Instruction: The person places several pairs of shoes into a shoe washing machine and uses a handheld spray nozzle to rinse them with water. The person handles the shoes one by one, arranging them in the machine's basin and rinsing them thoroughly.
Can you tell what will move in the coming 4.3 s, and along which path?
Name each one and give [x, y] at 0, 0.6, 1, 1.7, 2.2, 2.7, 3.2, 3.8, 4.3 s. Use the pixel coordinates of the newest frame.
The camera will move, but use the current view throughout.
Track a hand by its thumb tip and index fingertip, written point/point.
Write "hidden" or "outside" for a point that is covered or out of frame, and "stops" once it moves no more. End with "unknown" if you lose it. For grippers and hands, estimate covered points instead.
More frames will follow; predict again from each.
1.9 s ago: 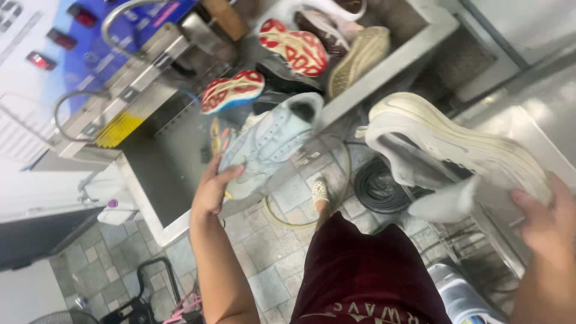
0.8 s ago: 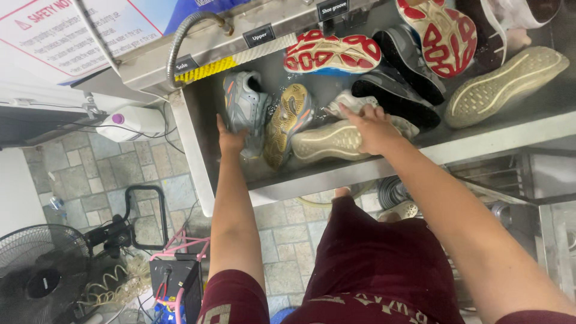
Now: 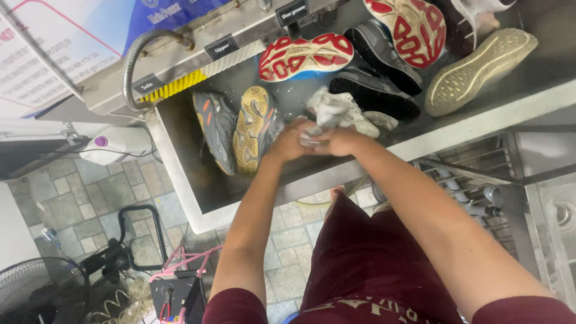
grey sneaker with orange accents and gum sole: [216, 131] [216, 131] [216, 131] [216, 131] [218, 124] [222, 128] [249, 113] [263, 120] [272, 118]
grey sneaker with orange accents and gum sole: [255, 129] [255, 129] [255, 129] [277, 123] [298, 115] stops
light grey running shoe with cream sole: [324, 121] [322, 133] [364, 118] [380, 123] stops
off-white chunky sneaker: [356, 117] [340, 104] [351, 89] stops
left hand: [310, 150]/[310, 119] [320, 137]/[326, 131] [353, 143]/[363, 121] [285, 128]/[258, 114] [232, 139]/[198, 135] [240, 145]/[208, 146] [255, 142]/[230, 125] [248, 124]/[251, 121] [262, 119]/[268, 114]
right hand: [324, 145]/[319, 134] [366, 132]/[365, 115] [410, 127]/[414, 109] [440, 167]/[443, 154] [446, 167]/[449, 154] [439, 176]/[442, 162] [437, 174]/[440, 159] [430, 176]/[434, 160] [434, 186]/[437, 173]

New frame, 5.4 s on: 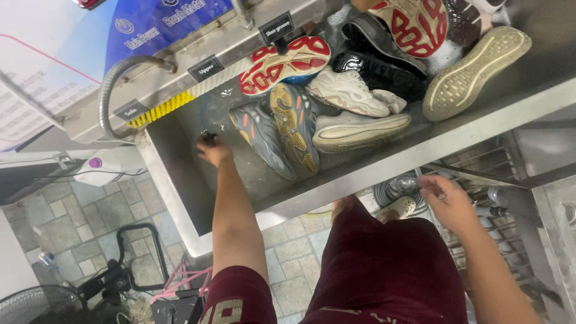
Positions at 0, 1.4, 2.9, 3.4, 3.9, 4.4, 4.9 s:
olive, pink and lime Nike sneaker: hidden outside outside [477, 179] [208, 166] [223, 154] [208, 131]
olive, pink and lime Nike sneaker: hidden outside outside outside [525, 201] [324, 181] [270, 183]
left hand: [219, 133]/[198, 134] [566, 155]/[571, 141] [563, 269]/[549, 253] [450, 247]/[449, 216] [208, 196]/[179, 192] [239, 186]/[215, 154] [225, 148]/[186, 142]
right hand: [422, 193]/[419, 179] outside outside outside [526, 263]/[511, 232] [362, 188]/[372, 162] [303, 192]/[309, 160]

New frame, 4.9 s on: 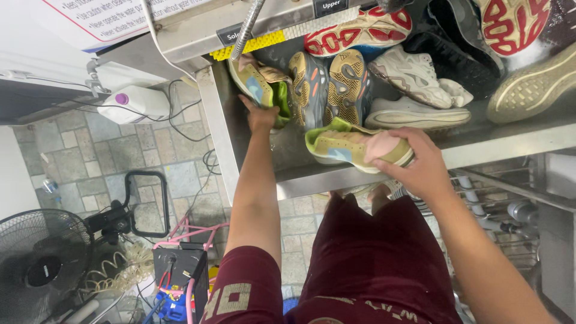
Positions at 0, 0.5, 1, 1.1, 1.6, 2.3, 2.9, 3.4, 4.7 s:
olive, pink and lime Nike sneaker: [261, 88] [279, 137] [277, 89] [279, 91] [270, 96] [265, 100] [279, 88] [286, 91] [286, 91]
olive, pink and lime Nike sneaker: [358, 147] [360, 138] [362, 136] [364, 137] [395, 136] [403, 140] [311, 148] [308, 147] [325, 148]
left hand: [277, 109]/[238, 94] [275, 151]/[251, 121] [273, 119]/[256, 103] [280, 123]/[259, 106] [262, 126]/[258, 110] [259, 124]/[263, 116] [280, 109]/[273, 106] [310, 154]/[307, 132] [341, 115]/[343, 86]
right hand: [379, 164]/[393, 133] [381, 162]/[394, 136] [381, 161]/[394, 134] [383, 160]/[396, 134] [431, 157]/[445, 134] [443, 159]/[455, 137] [330, 149]/[342, 133] [343, 150]/[347, 134] [421, 255]/[418, 250]

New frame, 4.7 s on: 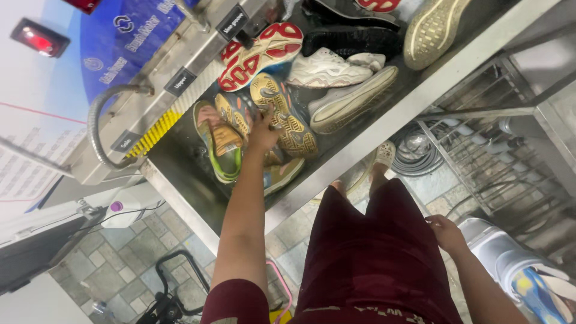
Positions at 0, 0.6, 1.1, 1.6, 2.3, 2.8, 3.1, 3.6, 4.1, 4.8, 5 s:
left hand: [284, 134]/[271, 109] [214, 73]/[211, 69] [300, 138]/[298, 139] [313, 104]/[313, 105] [253, 68]/[229, 72] [271, 87]/[260, 84] outside outside [419, 9]/[414, 7] outside outside
right hand: [427, 219]/[424, 213] [410, 189]/[409, 182] [428, 221]/[426, 216] [435, 221]/[430, 219] [427, 216]/[423, 215] [423, 208]/[416, 205] [419, 203]/[415, 200] [466, 223]/[465, 218] outside outside outside

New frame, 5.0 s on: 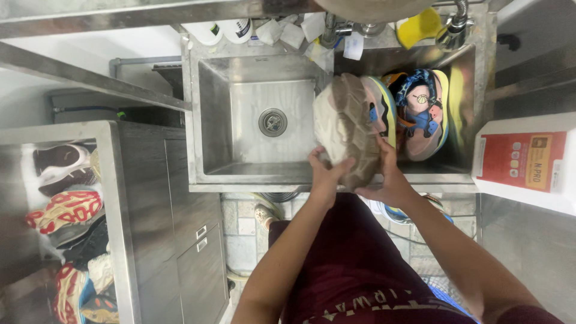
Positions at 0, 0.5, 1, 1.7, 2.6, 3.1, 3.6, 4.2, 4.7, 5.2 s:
off-white chunky sneaker with tan sole: [347, 129] [150, 181] [28, 195] stops
pink and blue basketball shoe: [382, 108] [381, 108] [376, 121] [54, 196] [77, 212] stops
pink and blue basketball shoe: [423, 112] [423, 112] [423, 112] [423, 112] [423, 112] [423, 112] [423, 112] [423, 108] [415, 123] [248, 191]
orange floral sneaker: hidden hidden hidden [358, 118] [363, 116] [367, 122] [328, 123] [161, 226] outside [88, 318]
orange floral sneaker: hidden hidden hidden [389, 98] [394, 85] [398, 77] [374, 155] [191, 203] [80, 291] [87, 286]
left hand: [345, 157]/[325, 146] [146, 213]/[144, 203] [141, 178]/[130, 172] [46, 227]/[55, 197] [205, 220]/[204, 212] [307, 171]/[295, 148] [332, 171]/[311, 150] [195, 251]/[188, 259] outside [90, 313]/[90, 318]
right hand: [360, 186]/[378, 137] [387, 137]/[412, 112] [387, 167]/[402, 150] [365, 140]/[374, 131] [372, 108]/[401, 102] [386, 119]/[393, 108] [334, 153]/[334, 141] [393, 103]/[394, 102] [396, 123]/[417, 122] [234, 194]/[246, 184]

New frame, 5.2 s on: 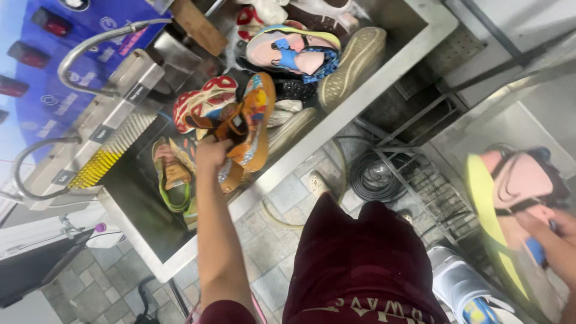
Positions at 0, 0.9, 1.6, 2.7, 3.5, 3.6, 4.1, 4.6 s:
pink and blue basketball shoe: [522, 221] [332, 18] [349, 45] outside [319, 22] [323, 28] [338, 14] [351, 24]
orange floral sneaker: [225, 144] [250, 137] [235, 118] [262, 129] [262, 112] [262, 110] [258, 109] [260, 114]
orange floral sneaker: [253, 121] [249, 160] [250, 145] [262, 141] stops
left hand: [233, 143]/[224, 145] [247, 170]/[244, 164] [271, 154]/[241, 111] [258, 127]/[257, 119] [279, 124]/[270, 112] [278, 121]/[268, 111] [273, 125]/[246, 101] [277, 126]/[244, 105]
right hand: [525, 215]/[520, 211] [346, 20]/[371, 9] [348, 23]/[372, 6] [350, 28]/outside [340, 58]/[318, 11] [343, 64]/[322, 15] [348, 52]/outside outside

